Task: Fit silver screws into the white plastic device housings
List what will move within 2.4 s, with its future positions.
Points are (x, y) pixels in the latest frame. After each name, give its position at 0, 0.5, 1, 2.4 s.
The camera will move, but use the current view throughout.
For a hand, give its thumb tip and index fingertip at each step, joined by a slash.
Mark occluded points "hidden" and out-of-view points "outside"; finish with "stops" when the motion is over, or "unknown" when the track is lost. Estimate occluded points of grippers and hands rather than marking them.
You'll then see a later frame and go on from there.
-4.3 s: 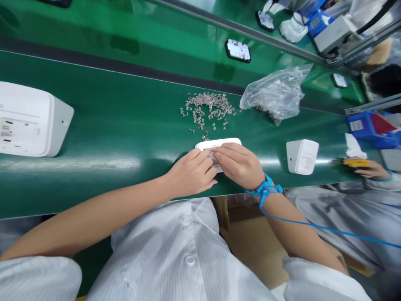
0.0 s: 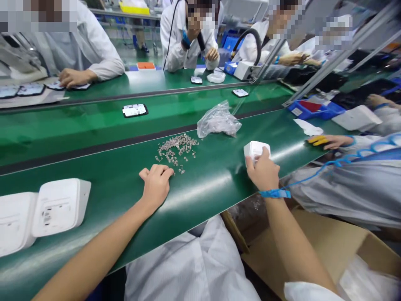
white plastic device housing: (257, 154) (200, 185) (197, 189) (186, 185)
left hand: (167, 173)/(173, 176) (185, 190)/(188, 195) (200, 216)/(203, 208) (192, 207)/(188, 198)
right hand: (247, 158)/(263, 148) (189, 197)/(184, 190) (203, 203)/(196, 203) (184, 176)/(185, 179)

